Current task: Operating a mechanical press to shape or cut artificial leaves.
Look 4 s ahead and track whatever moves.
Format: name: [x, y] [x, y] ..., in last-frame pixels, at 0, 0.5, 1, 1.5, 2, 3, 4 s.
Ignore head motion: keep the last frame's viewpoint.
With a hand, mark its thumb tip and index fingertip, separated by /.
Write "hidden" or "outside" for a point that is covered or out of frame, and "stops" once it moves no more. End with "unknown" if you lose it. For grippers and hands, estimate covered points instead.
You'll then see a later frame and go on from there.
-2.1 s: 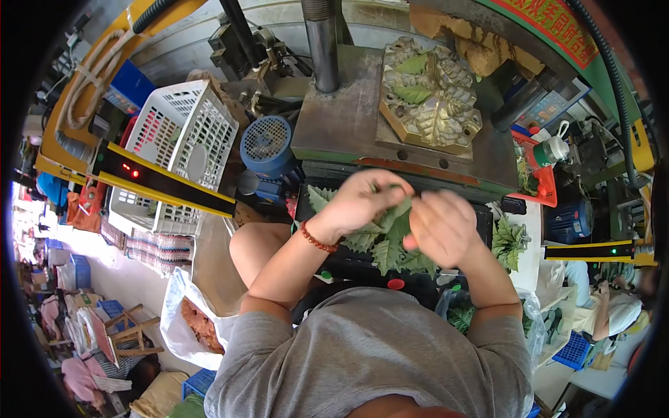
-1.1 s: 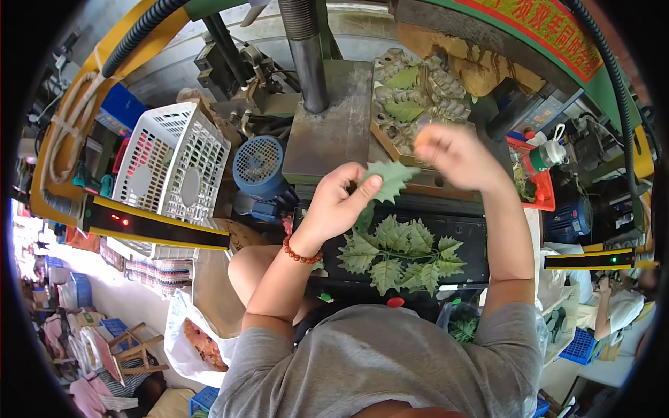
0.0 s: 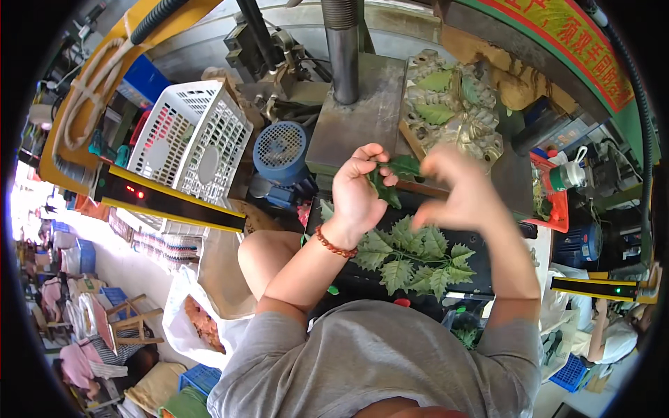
light green serrated leaf: [403, 167] [438, 180] [405, 227] [405, 237] [418, 157] [453, 143] [453, 140]
dark green serrated leaf: [385, 190] [385, 193] hidden hidden hidden [471, 126] [472, 128]
left hand: [373, 164]/[381, 147] [370, 178]/[374, 170] [408, 210]/[402, 213] [410, 227]/[395, 229] [409, 171]/[404, 169] [442, 180]/[454, 166] [441, 178]/[454, 163]
right hand: [427, 169]/[435, 162] [443, 198]/[439, 197] [422, 214]/[423, 207] [429, 238]/[431, 235] [476, 134]/[483, 126] [481, 127]/[483, 131] [481, 134]/[480, 128]

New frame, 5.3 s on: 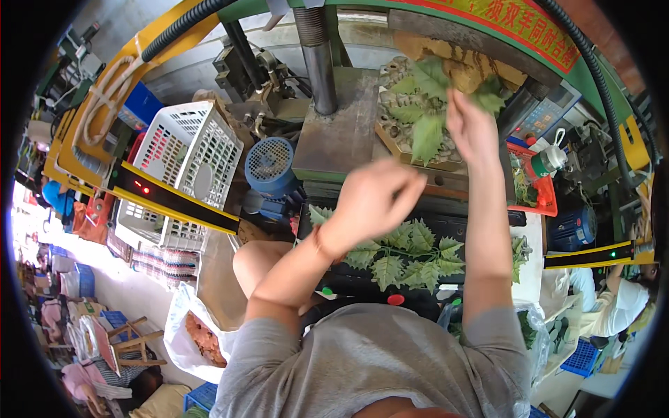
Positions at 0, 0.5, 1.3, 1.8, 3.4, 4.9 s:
artificial leaf sprig: [441, 102] [403, 250] [403, 250] [400, 252] stops
pale green serrated leaf: hidden [324, 218] [324, 218] hidden [337, 197] [377, 191]
small bunch of green leaves: hidden hidden hidden hidden [405, 296] [398, 232]
left hand: [415, 184]/[408, 190] [324, 276]/[310, 279] [334, 287]/[321, 287] [374, 244]/[374, 236] [352, 203]/[347, 206] [352, 193]/[364, 191]
right hand: [464, 96]/[459, 94] [459, 279]/[469, 272] [457, 291]/[468, 294] [426, 248]/[429, 241] [421, 284]/[420, 280] [420, 216]/[416, 203]

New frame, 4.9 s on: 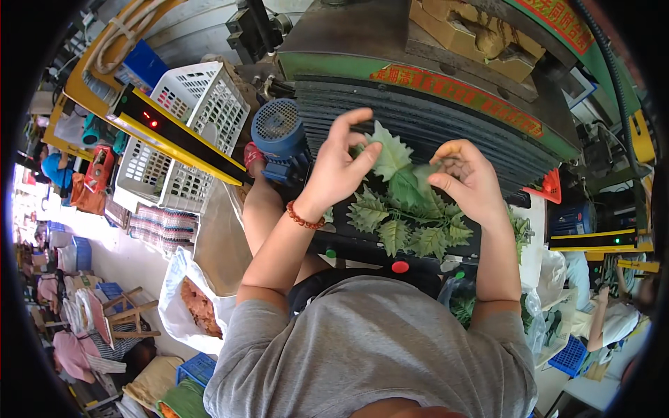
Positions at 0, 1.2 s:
pale green serrated leaf: [389, 152] [400, 135]
small bunch of green leaves: [412, 188] [412, 156]
left hand: [367, 147]/[379, 146] [387, 122]/[387, 126]
right hand: [435, 173]/[431, 160] [469, 20]/[467, 19]

